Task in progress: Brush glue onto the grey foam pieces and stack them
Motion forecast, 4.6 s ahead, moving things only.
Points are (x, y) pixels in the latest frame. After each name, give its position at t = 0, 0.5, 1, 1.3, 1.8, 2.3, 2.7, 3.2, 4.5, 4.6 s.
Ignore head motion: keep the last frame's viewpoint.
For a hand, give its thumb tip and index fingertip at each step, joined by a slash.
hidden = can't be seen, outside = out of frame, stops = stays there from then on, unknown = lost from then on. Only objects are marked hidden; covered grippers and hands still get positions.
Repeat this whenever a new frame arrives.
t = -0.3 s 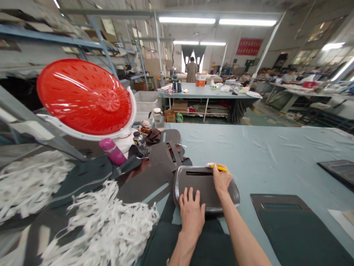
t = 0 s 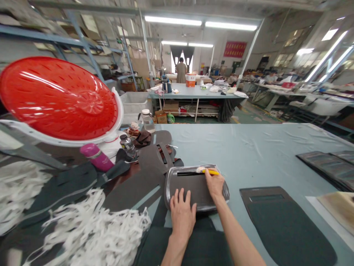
yellow-handled glue brush: (208, 171) (205, 177) (238, 184) (235, 187) (291, 238) outside outside (328, 219) (326, 217) (325, 217)
grey slotted foam piece: (196, 186) (196, 186) (196, 186) (199, 188) (230, 262) outside (316, 264) (307, 242) stops
left hand: (192, 203)/(189, 191) (193, 203)/(190, 191) (210, 193)/(211, 187) (221, 178)/(216, 178) (243, 265)/(225, 226) outside (278, 243)/(266, 237) (274, 232)/(264, 228) (268, 233)/(261, 228) (269, 233)/(261, 228)
right hand: (205, 169)/(205, 171) (204, 175)/(202, 176) (234, 185)/(230, 180) (232, 189)/(228, 185) unknown

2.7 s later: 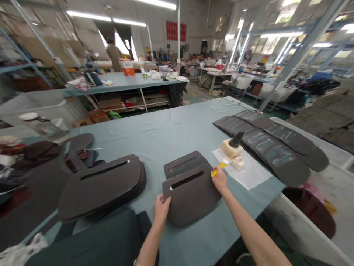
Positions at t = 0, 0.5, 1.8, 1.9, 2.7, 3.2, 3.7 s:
yellow-handled glue brush: (219, 168) (215, 161) (215, 160) (214, 160) (219, 162) (154, 209) (166, 201)
grey slotted foam piece: (191, 195) (197, 183) (197, 183) (196, 183) (196, 177) stops
dark green fabric piece: (91, 244) (91, 244) (91, 244) (91, 244) outside outside outside
left hand: (170, 195)/(166, 194) (176, 187)/(171, 188) (174, 190)/(169, 189) (174, 190)/(170, 189) (145, 216)/(134, 211) (127, 244)/(131, 243) (122, 240)/(116, 238)
right hand: (212, 172)/(213, 170) (212, 164)/(211, 162) (212, 164)/(211, 162) (212, 163)/(211, 161) (210, 169)/(212, 165) (144, 227)/(150, 215) (157, 214)/(160, 209)

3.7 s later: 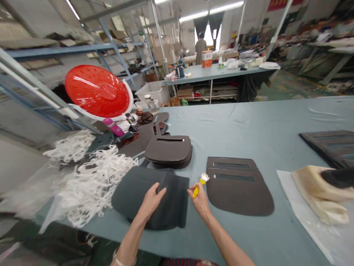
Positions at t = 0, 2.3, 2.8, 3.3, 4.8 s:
yellow-handled glue brush: (199, 186) outside (353, 234) hidden (169, 155)
dark green fabric piece: (155, 198) (197, 175) stops
right hand: (189, 190)/(193, 188) outside outside/(347, 226) unknown

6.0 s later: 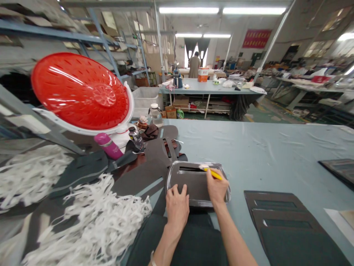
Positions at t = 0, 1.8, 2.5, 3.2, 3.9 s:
yellow-handled glue brush: (212, 173) (309, 256) outside outside outside
grey slotted foam piece: (197, 183) outside outside outside outside
left hand: (186, 195)/(185, 186) (226, 260)/(218, 232) outside/(280, 263) outside/(278, 263) outside/(275, 264)
right hand: (210, 172)/(209, 172) (292, 248)/(292, 244) outside outside outside

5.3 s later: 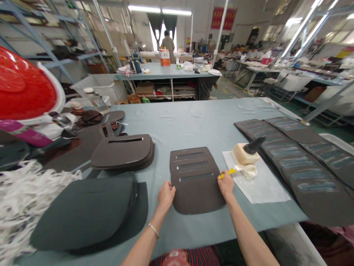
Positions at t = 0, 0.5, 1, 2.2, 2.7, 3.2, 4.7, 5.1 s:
yellow-handled glue brush: (228, 174) (225, 175) (144, 189) (234, 188) (183, 155) (77, 147) (93, 163) (102, 139)
grey slotted foam piece: (198, 191) (189, 174) stops
dark green fabric piece: (86, 213) (92, 210) (103, 214) (202, 209) (196, 187) stops
left hand: (173, 187)/(171, 185) (118, 199)/(115, 195) (106, 203)/(105, 196) (178, 208)/(177, 200) (137, 184)/(138, 178) (109, 164)/(109, 156) (82, 153)/(90, 151) (96, 157)/(98, 151)
right hand: (221, 176)/(223, 173) (213, 178)/(217, 175) (132, 202)/(136, 198) (228, 194)/(227, 190) (178, 156)/(183, 152) (76, 145)/(80, 146) (90, 163)/(95, 163) (98, 140)/(103, 139)

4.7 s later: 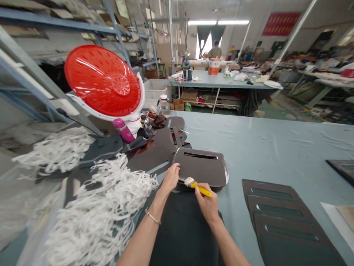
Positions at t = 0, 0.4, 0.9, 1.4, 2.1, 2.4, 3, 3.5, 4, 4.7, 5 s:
yellow-handled glue brush: (198, 188) (207, 163) (212, 155) (214, 151) (177, 163) (185, 142) (240, 162) (247, 174) (240, 171) (280, 219) outside
grey slotted foam piece: (200, 167) (200, 167) (200, 167) (200, 167) (200, 167) (200, 167) (200, 167) (200, 167) (199, 167) (221, 210) outside
left hand: (176, 167)/(180, 164) (190, 176)/(190, 168) (190, 176)/(190, 168) (190, 176)/(190, 167) (206, 186)/(205, 176) (204, 185)/(206, 178) (207, 181)/(209, 176) (231, 164)/(226, 164) (226, 160)/(220, 163) (222, 209)/(222, 196) outside
right hand: (198, 188)/(197, 187) (206, 163)/(206, 161) (211, 154)/(211, 154) (213, 150)/(212, 150) (177, 164)/(176, 164) (184, 142)/(183, 142) (240, 163)/(238, 162) (243, 171)/(238, 168) (236, 174)/(230, 169) (270, 217)/(269, 213) outside

